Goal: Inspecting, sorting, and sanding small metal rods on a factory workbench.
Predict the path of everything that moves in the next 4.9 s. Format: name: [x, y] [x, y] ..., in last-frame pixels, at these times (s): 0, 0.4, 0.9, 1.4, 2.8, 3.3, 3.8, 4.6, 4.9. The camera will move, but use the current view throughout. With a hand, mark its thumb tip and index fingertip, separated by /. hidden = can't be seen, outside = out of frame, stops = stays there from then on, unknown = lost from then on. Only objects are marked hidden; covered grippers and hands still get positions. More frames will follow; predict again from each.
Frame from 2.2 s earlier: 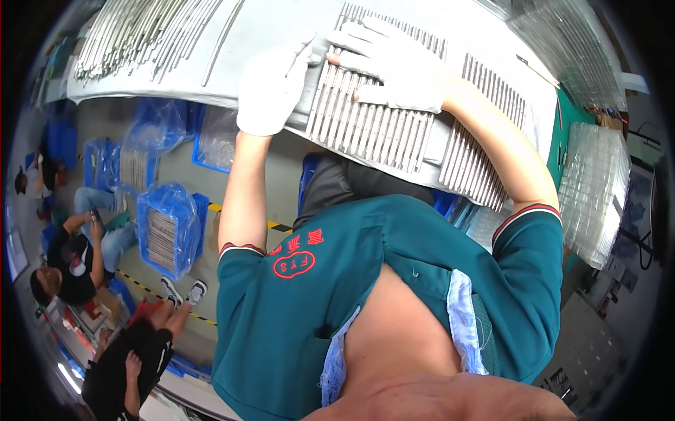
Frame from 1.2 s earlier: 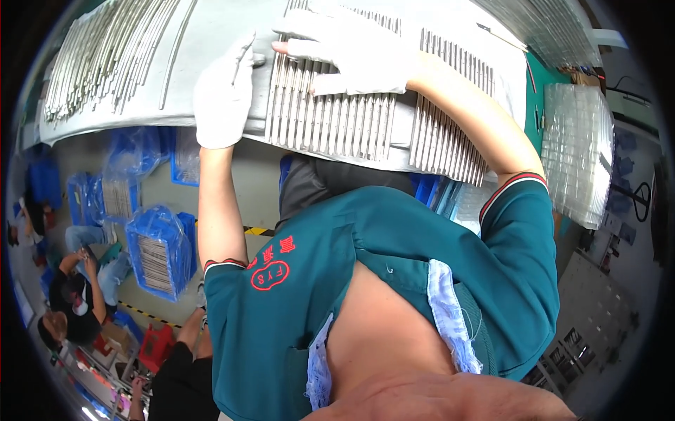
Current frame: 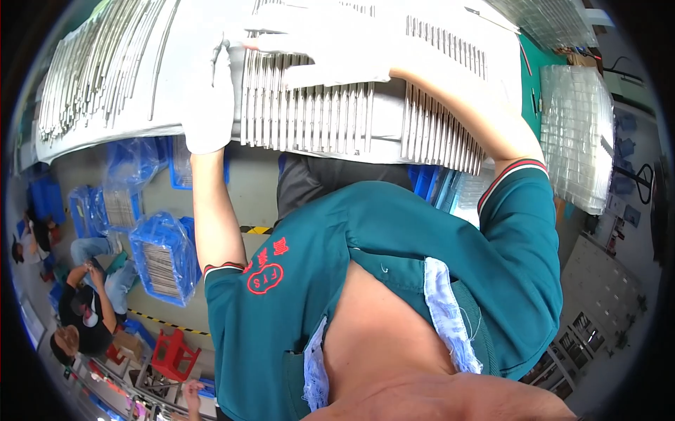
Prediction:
left hand: [222, 65]/[220, 45] [225, 68]/[224, 42] [241, 64]/[225, 43] [260, 63]/[243, 39] [260, 65]/[239, 41] [223, 58]/[213, 35] [204, 46]/[200, 35] [209, 48]/[203, 35] [211, 62]/[205, 36]
right hand: [269, 87]/[236, 47] [290, 92]/[261, 52] [301, 82]/[274, 40] [296, 84]/[265, 44] [334, 88]/[300, 35] [283, 85]/[250, 46] [252, 96]/[223, 66] [286, 98]/[250, 69] [287, 95]/[251, 71]

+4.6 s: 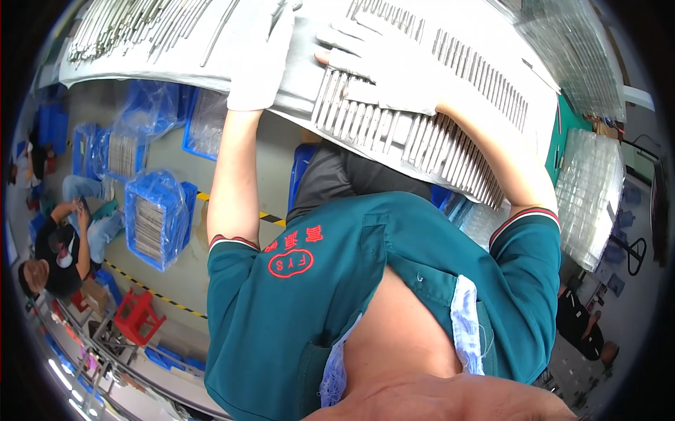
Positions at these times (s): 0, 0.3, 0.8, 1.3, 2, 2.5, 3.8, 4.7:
row of metal rods: [420, 105] [422, 104] [441, 113] [434, 109] [432, 106] [431, 104] [433, 104] [437, 103]
left hand: [286, 15]/[281, 1] [279, 30]/[281, 3] [294, 29]/[288, 8] [303, 32]/[293, 10] unknown
right hand: [345, 89]/[318, 50] [347, 87]/[319, 52] [368, 69]/[362, 9] [389, 87]/[385, 38] unknown

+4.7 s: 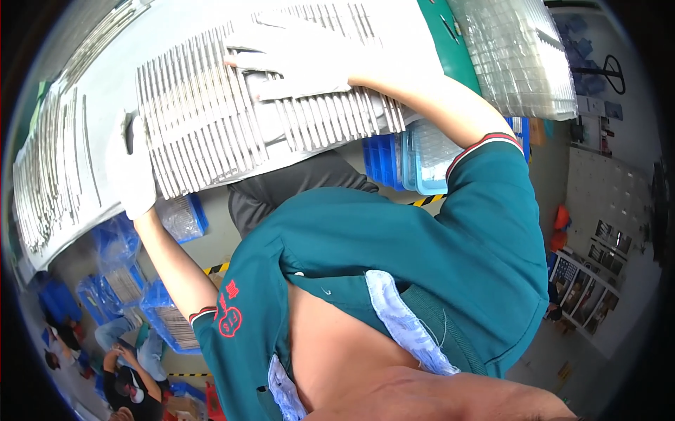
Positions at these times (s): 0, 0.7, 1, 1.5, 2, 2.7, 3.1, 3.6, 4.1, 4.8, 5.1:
row of metal rods: [258, 89] [278, 91] [278, 90] [254, 89] [251, 91] [266, 82] [264, 82] [264, 82] [264, 82] [259, 88] [253, 88]
dark gray sanding block: hidden hidden hidden hidden outside outside outside outside outside [242, 89] [232, 95]
left hand: [136, 124]/[123, 114] [135, 125]/[121, 114] [134, 123]/[120, 114] [139, 119]/[126, 112] [172, 89]/[147, 91] [178, 91]/[171, 86] [182, 205]/[175, 200] [208, 209]/[203, 205] [158, 225]/[140, 215] [205, 141]/[165, 113] [216, 148]/[168, 113]
right hand: [256, 89]/[228, 53] [318, 74]/[294, 33] [302, 82]/[281, 39] [287, 92]/[269, 45] [260, 114]/[233, 78] [316, 72]/[304, 33] outside outside [299, 9]/outside [295, 102]/[263, 88] [295, 109]/[256, 94]

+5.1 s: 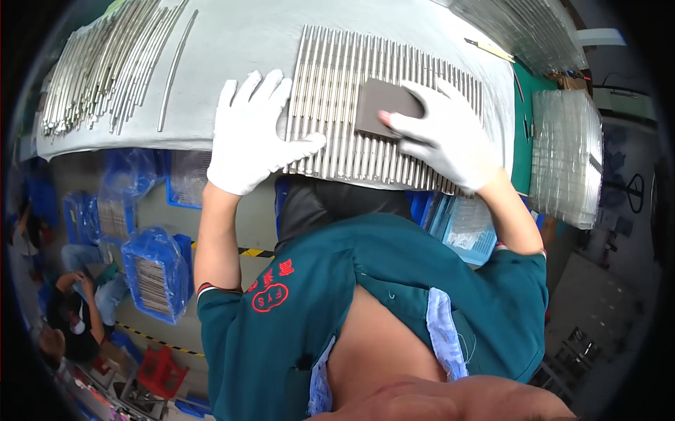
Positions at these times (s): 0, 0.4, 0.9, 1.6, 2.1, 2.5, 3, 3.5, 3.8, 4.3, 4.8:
row of metal rods: [382, 107] [380, 106] [381, 108] [392, 113] [393, 115] [392, 114] [386, 113] [374, 110] [373, 111] [369, 111] [366, 111]
dark gray sanding block: [388, 109] [365, 101] [412, 120] [486, 103] [432, 115] [419, 109] [443, 110] [482, 126] [467, 126] [445, 123] [432, 118]
left hand: [317, 140]/[285, 80] [320, 141]/[286, 82] [312, 133]/[287, 80] [352, 129]/[344, 74] [357, 134]/[355, 82] [355, 132]/[357, 82] [357, 128]/[360, 80] [217, 42]/[245, 30] [202, 49]/[242, 34] [192, 49]/[253, 22] [200, 59]/[253, 30]
right hand: [405, 144]/[384, 115] [388, 137]/[367, 109] [430, 152]/[413, 126] [480, 134]/[484, 99] [432, 144]/[419, 119] [424, 138]/[408, 112] [445, 137]/[433, 109] [481, 155]/[481, 125] [465, 155]/[459, 124] [442, 146]/[428, 122] [433, 143]/[419, 117]

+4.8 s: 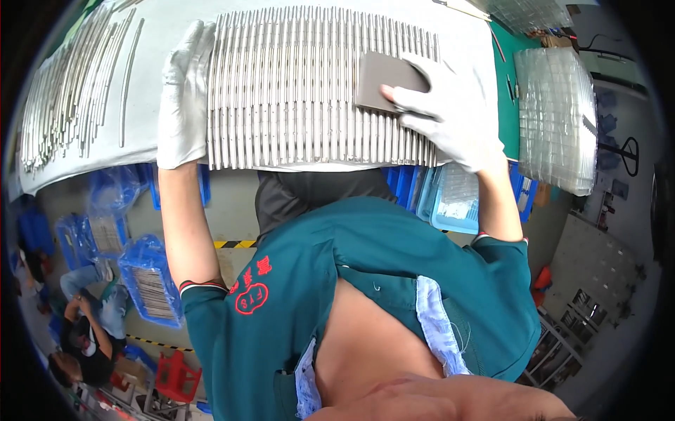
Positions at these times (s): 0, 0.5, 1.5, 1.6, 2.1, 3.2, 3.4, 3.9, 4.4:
row of metal rods: [322, 88] [332, 88] [346, 87] [344, 87] [340, 90] [337, 87] stops
dark gray sanding block: [391, 84] [392, 58] [385, 80] [376, 78] [387, 61] [290, 71] [339, 82] [395, 91] [388, 79]
left hand: [149, 68]/[197, 28] [226, 58]/[224, 30] [311, 111]/[272, 50] unknown
right hand: [403, 112]/[383, 86] [407, 83]/[393, 53] [418, 114]/[403, 92] [401, 108]/[380, 87] [402, 94]/[386, 62] [326, 104]/[302, 79] [358, 113]/[334, 87] [409, 123]/[391, 95] [408, 111]/[395, 80]

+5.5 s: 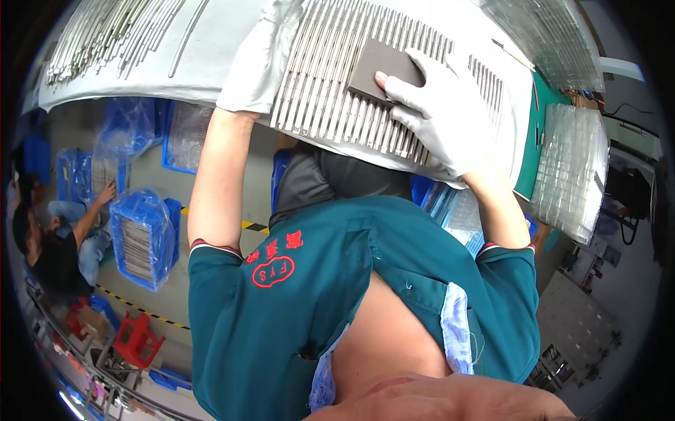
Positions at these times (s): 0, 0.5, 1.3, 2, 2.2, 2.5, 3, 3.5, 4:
row of metal rods: [382, 84] [394, 85] [405, 91] [407, 92] [403, 90] [411, 89] stops
dark gray sanding block: [385, 73] [473, 80] [485, 129] [438, 80] [455, 88] [479, 105] [484, 129] [441, 98] [487, 108]
left hand: [265, 7]/[294, 1] outside [202, 14]/outside [299, 43]/[315, 15] [377, 103]/[375, 58] [412, 127]/[416, 86] [402, 126]/[398, 68] [407, 128]/[400, 69] [349, 79]/[333, 29]
right hand: [392, 105]/[379, 75] [473, 114]/[474, 81] [486, 153]/[482, 129] [447, 112]/[440, 81] [461, 114]/[458, 87] [481, 132]/[478, 105] [486, 157]/[483, 132] [453, 131]/[444, 106] [484, 139]/[486, 113]

